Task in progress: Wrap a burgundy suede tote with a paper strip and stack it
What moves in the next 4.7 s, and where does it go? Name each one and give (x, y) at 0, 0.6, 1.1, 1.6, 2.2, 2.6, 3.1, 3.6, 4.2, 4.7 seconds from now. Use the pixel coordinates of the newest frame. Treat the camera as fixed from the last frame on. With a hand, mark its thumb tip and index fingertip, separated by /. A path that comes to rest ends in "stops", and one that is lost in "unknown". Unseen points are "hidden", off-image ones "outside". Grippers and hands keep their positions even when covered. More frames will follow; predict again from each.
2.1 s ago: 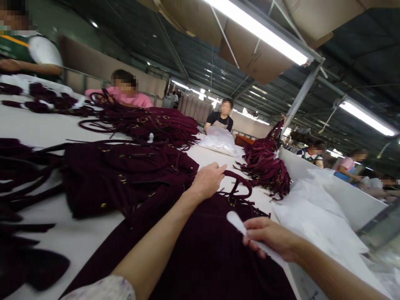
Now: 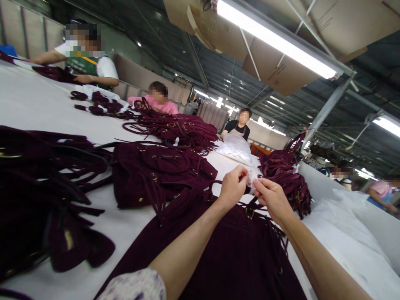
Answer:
burgundy suede tote: (225, 254) (224, 255) (224, 255) (223, 256) (225, 257) (227, 257) (228, 259) (221, 271) outside outside
white paper strip: (252, 179) (249, 178) (249, 178) (249, 175) (253, 172) (254, 171) (238, 178) stops
left hand: (247, 177)/(248, 179) (242, 176)/(246, 177) (242, 176)/(246, 178) (242, 175)/(246, 178) (244, 178)/(249, 175) (241, 179)/(245, 175) (228, 207)/(227, 203) (224, 210)/(227, 201) (132, 281)/(142, 267) outside
right hand: (253, 182)/(252, 188) (247, 179)/(249, 183) (246, 177)/(248, 179) (250, 171)/(249, 173) (256, 160)/(256, 163) (261, 153)/(264, 156) (241, 190)/(238, 183) (222, 225)/(228, 208) outside outside

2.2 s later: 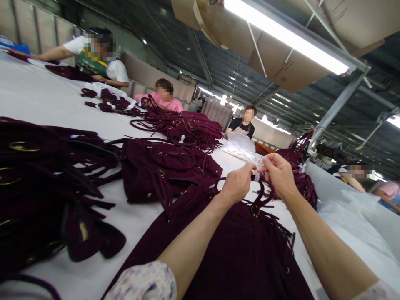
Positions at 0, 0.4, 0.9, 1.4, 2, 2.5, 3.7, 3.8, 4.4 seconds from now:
burgundy suede tote: (231, 253) (233, 253) (233, 254) (227, 266) outside outside (248, 296) (253, 297) (248, 267)
white paper strip: (258, 170) (259, 169) (242, 176) stops
left hand: (250, 175)/(256, 172) (247, 176)/(252, 173) (233, 204)/(232, 200) (229, 206)/(232, 198) (143, 272)/(152, 259) outside outside outside outside/(223, 279)
right hand: (263, 157)/(264, 161) (270, 150)/(272, 154) (246, 187)/(244, 181) (227, 221)/(233, 205) outside outside outside outside outside

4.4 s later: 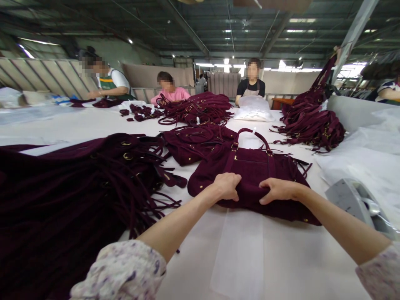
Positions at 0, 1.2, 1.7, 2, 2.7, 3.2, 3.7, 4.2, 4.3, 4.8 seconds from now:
left hand: (237, 201)/(238, 185) (259, 177)/(254, 179) (267, 180)/(261, 175) (280, 190)/(271, 180) (277, 190)/(274, 189) (263, 202)/(269, 198) (273, 219)/(279, 198) (272, 216)/(276, 198) (272, 216)/(277, 197) (272, 212)/(279, 197)
right hand: (262, 203)/(262, 198) (291, 197)/(285, 191) (284, 190)/(286, 187) (299, 203)/(290, 184) (302, 202)/(288, 192) (302, 213)/(288, 196) (287, 190)/(279, 188) (285, 174)/(284, 168) (289, 173)/(285, 168) (280, 166)/(278, 153)

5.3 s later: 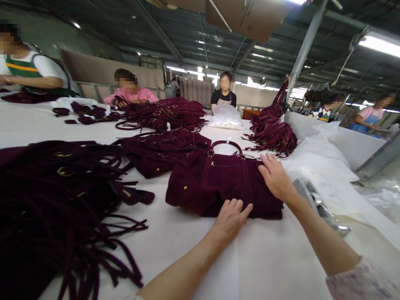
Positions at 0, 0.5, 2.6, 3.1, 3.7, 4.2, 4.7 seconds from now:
burgundy suede tote: (225, 183) (228, 186) (231, 182) (231, 194) stops
left hand: (247, 219)/(253, 206) (247, 221)/(250, 215) unknown
right hand: (259, 173)/(258, 161) (242, 194)/(236, 182) (240, 199)/(239, 187) (239, 213)/(236, 194) unknown

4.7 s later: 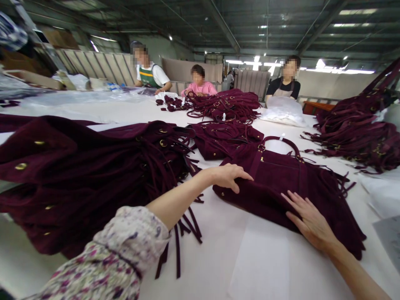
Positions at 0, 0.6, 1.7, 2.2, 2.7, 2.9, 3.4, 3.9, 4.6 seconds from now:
left hand: (239, 189)/(252, 181) (249, 188)/(257, 181) (241, 201)/(251, 197) (279, 213)/(286, 199) (254, 209)/(255, 210) (221, 191)/(214, 181) (218, 189)/(214, 179) (219, 184)/(221, 187) (244, 185)/(253, 178)
right hand: (288, 213)/(282, 195) (288, 213)/(283, 195) (293, 226)/(279, 210) (290, 226)/(277, 213) (259, 196)/(257, 177) (255, 202)/(254, 180) (253, 207)/(241, 192) (252, 208)/(239, 197) (252, 206)/(241, 194)

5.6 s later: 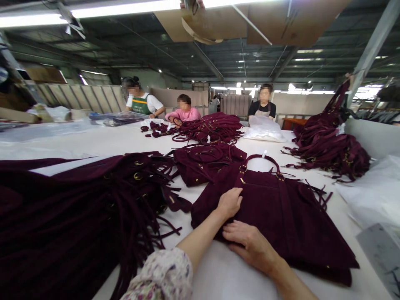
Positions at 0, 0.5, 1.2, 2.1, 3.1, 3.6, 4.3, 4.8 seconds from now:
burgundy suede tote: (266, 212) (255, 198) (252, 196) (250, 199) (247, 201) (247, 199) stops
left hand: (240, 194)/(243, 188) (335, 205)/(339, 198) (317, 218)/(323, 222) (318, 215)/(316, 204) (321, 231)/(328, 217) (322, 229)/(332, 223) (324, 232)/(338, 227) (327, 244)/(345, 243)
right hand: (229, 248)/(218, 238) (229, 236)/(223, 228) (305, 242)/(289, 230) (310, 218)/(313, 220) (292, 183)/(301, 176) unknown

